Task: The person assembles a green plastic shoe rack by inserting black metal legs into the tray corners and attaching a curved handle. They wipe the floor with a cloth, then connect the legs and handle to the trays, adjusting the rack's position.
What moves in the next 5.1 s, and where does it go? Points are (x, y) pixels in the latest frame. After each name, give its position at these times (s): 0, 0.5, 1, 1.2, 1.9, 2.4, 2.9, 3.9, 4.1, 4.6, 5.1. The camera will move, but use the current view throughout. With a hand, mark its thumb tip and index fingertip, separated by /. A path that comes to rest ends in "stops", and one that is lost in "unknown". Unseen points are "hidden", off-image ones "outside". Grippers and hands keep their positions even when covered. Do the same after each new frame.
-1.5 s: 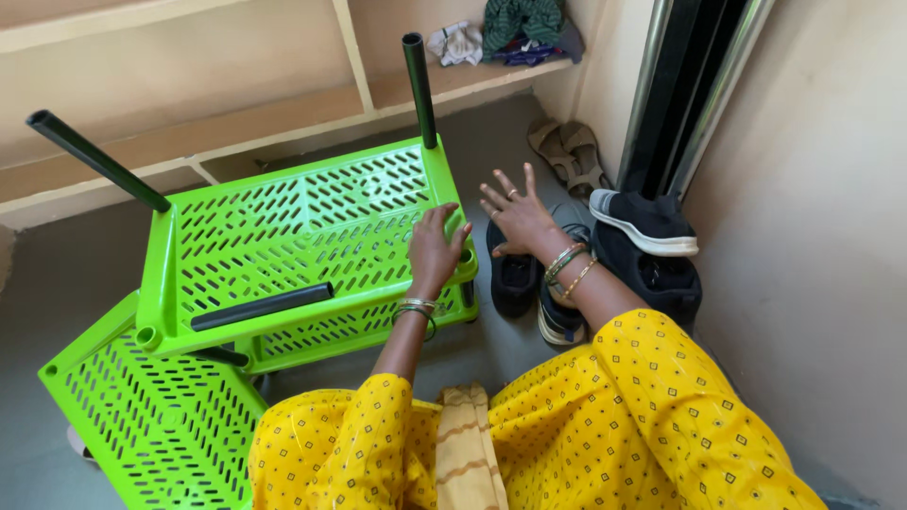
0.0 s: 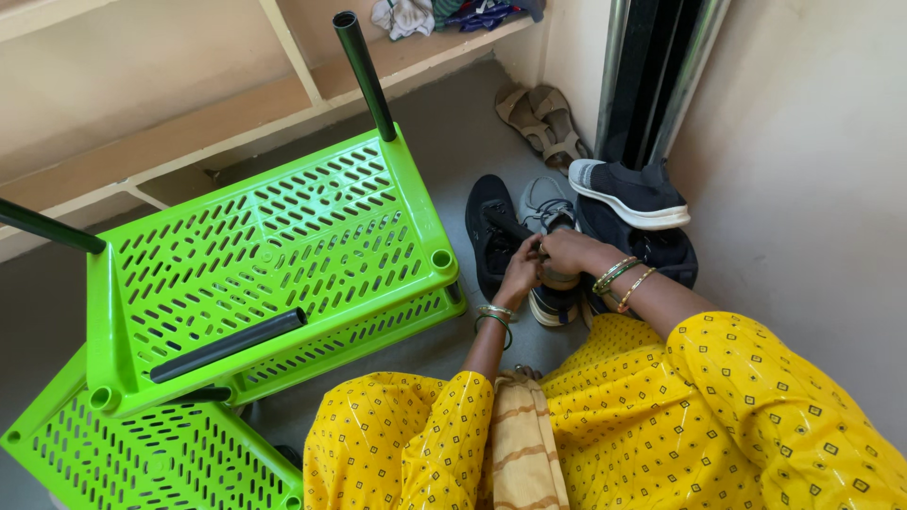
black metal tube: (522, 238) (541, 262) (475, 256) (289, 282) (189, 330) (201, 329) (229, 326) (222, 341) (226, 349) stops
left hand: (536, 263)/(542, 233) (536, 240)/(545, 246) (453, 264)/(431, 256) (237, 271)/(241, 271) (135, 326)/(140, 338) (153, 331)/(164, 350) (178, 325)/(147, 324) (297, 368)/(307, 302) (340, 329)/(318, 270) (428, 140)/(396, 105) (439, 132)/(426, 95)
right hand: (547, 269)/(551, 258) (547, 240)/(543, 233) (421, 235)/(434, 232) (332, 274)/(356, 266) (282, 310)/(245, 295) (284, 326)/(266, 293) (319, 293)/(308, 262) (407, 351)/(407, 322) (366, 276)/(372, 260) (457, 131)/(462, 102) (438, 152)/(442, 140)

